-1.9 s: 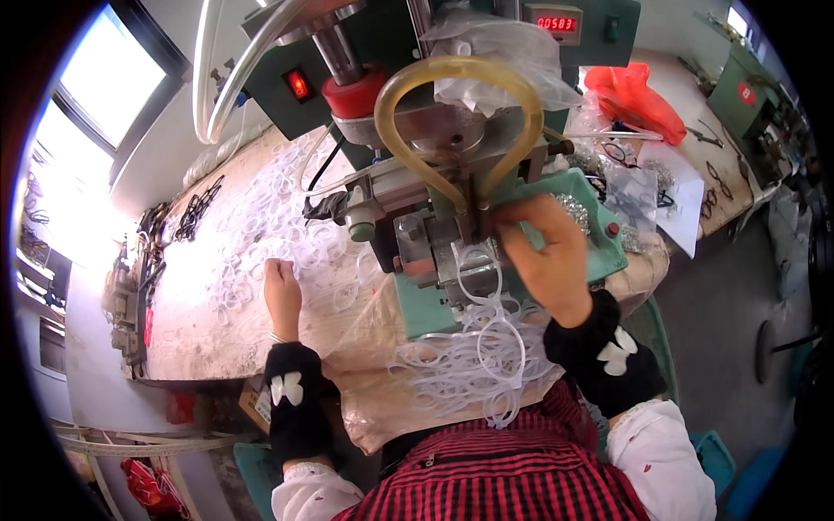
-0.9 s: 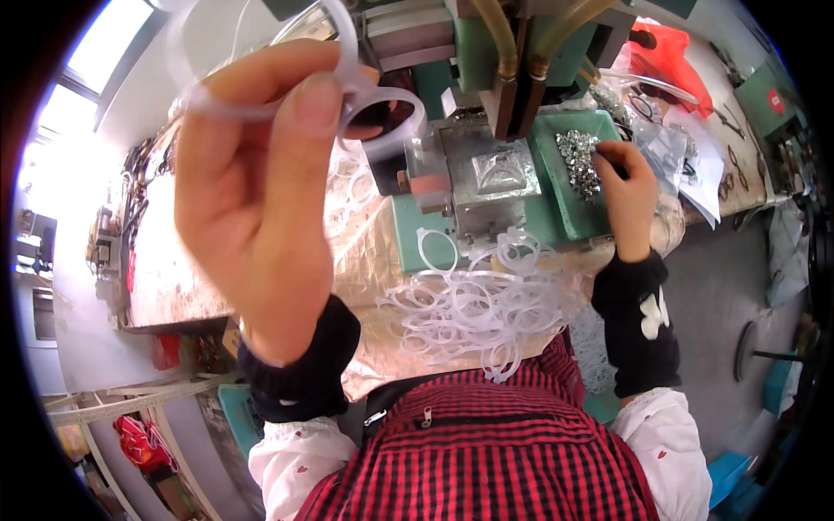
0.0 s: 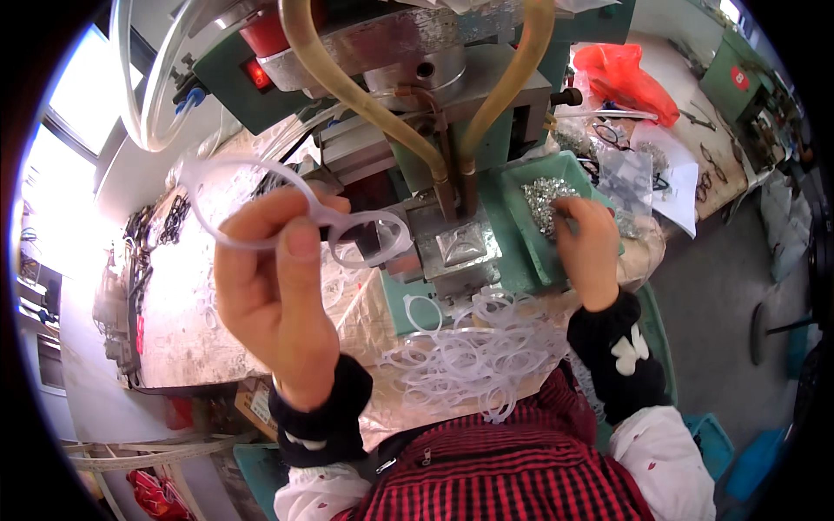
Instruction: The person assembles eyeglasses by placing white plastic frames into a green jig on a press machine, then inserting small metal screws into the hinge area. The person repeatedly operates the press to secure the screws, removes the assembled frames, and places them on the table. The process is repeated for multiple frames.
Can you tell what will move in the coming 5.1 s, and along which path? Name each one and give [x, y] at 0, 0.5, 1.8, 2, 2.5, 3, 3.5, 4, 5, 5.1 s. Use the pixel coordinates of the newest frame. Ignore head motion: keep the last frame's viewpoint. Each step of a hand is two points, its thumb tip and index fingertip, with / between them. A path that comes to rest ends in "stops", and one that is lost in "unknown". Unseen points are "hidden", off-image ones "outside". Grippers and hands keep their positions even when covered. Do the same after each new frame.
white plastic eyeglass frame: [321, 216] [288, 302] [486, 304] [486, 304] [486, 304] [486, 304] hidden hidden hidden hidden
bunch of white eyeglass frames: [477, 359] [477, 359] [476, 368] [522, 368] [497, 374] stops
left hand: [275, 250]/[277, 211] [256, 317]/[249, 276] [450, 410]/[432, 365] [530, 424]/[531, 374] [335, 242]/[330, 244] [288, 263]/[295, 266] [448, 326]/[461, 305] [482, 328]/[500, 310] [289, 270]/[288, 269] [281, 294]/[284, 298]
right hand: [556, 216]/[552, 207] [468, 227]/[469, 207] [557, 204]/[562, 198] [541, 193]/[544, 183] [563, 212]/[561, 200] [483, 228]/[494, 189] [494, 245]/[494, 186] [556, 221]/[562, 211] [558, 199]/[559, 194] [549, 198]/[550, 193]

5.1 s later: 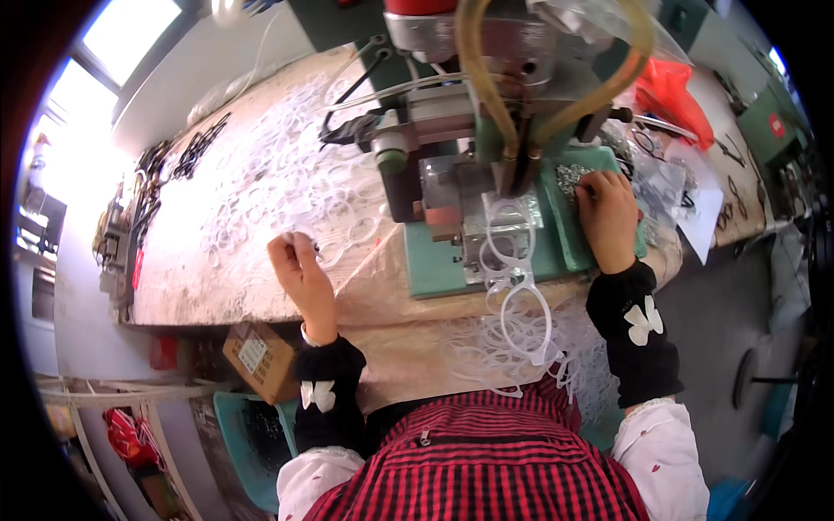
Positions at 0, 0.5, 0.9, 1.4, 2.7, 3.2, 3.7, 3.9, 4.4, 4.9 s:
white plastic eyeglass frame: hidden [534, 460] [376, 244] [380, 134] [531, 281] [531, 281] [531, 281] hidden hidden hidden
white plastic eyeglass frame: hidden hidden hidden hidden hidden [343, 202] [346, 147] [512, 291] [527, 282] [526, 275]
left hand: [300, 234]/[302, 238] [508, 455]/[525, 444] [327, 249]/[348, 224] [374, 167]/[386, 141] [335, 190]/[326, 192] [342, 209]/[329, 196] [312, 182]/[331, 130] [485, 283]/[514, 270] [512, 295]/[539, 282] [301, 231]/[297, 230]
right hand: [589, 189]/[591, 185] [602, 188]/[603, 179] [527, 184]/[529, 172] [534, 217]/[551, 154] [604, 208]/[606, 200] [537, 194]/[547, 160] [524, 204]/[537, 152] [556, 204]/[563, 152] [605, 231]/[610, 226] [593, 204]/[597, 192]

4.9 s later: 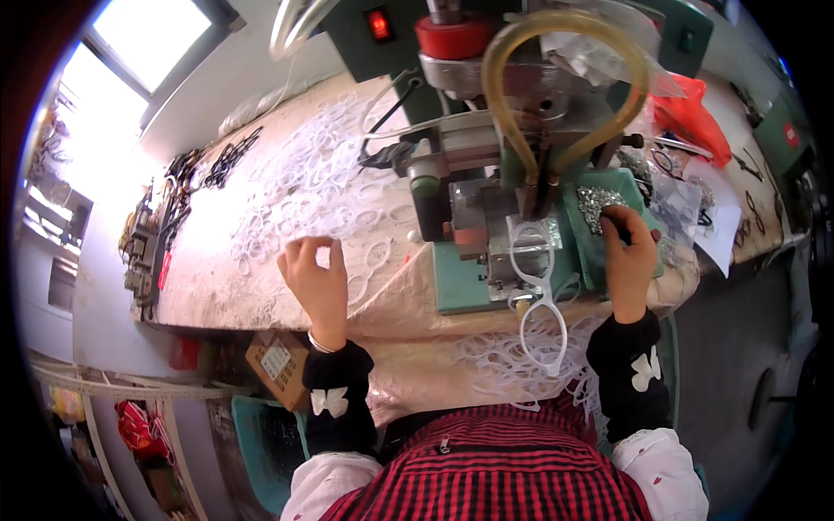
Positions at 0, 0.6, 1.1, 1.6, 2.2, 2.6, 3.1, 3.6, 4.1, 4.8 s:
white plastic eyeglass frame: hidden hidden [363, 272] [543, 292] [542, 290] [542, 290] [542, 290] hidden hidden hidden
white plastic eyeglass frame: hidden hidden hidden hidden hidden hidden [394, 266] [476, 326] [542, 289] [539, 292]
left hand: [335, 247]/[331, 246] [369, 211]/[375, 217] [340, 261]/[410, 289] [544, 266]/[557, 298] [372, 249]/[367, 240] [369, 213]/[365, 208] [374, 245]/[388, 251] [479, 292]/[497, 322] [548, 267]/[554, 300] [318, 224]/[318, 223]
right hand: [610, 225]/[613, 214] [573, 227]/[577, 206] [538, 218]/[552, 177] [636, 235]/[642, 215] [623, 238]/[626, 228] [639, 260]/[641, 252] [545, 219]/[558, 186] [546, 229]/[555, 183] [617, 241]/[621, 234] [611, 232]/[612, 222]

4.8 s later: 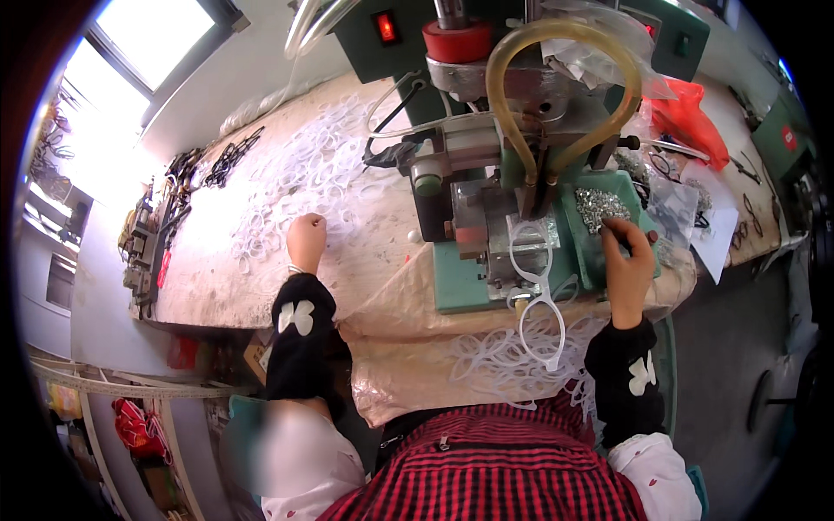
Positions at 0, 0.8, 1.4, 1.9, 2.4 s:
white plastic eyeglass frame: hidden hidden [298, 200] [283, 183] [539, 283]
left hand: [318, 223]/[318, 222] [359, 249]/[354, 246] [292, 202]/[297, 191] [280, 178]/[285, 168] [528, 305]/[508, 307]
right hand: [610, 235]/[611, 224] [546, 218]/[564, 183] [613, 245]/[618, 231] [604, 231]/[612, 230] [626, 212]/[628, 208]

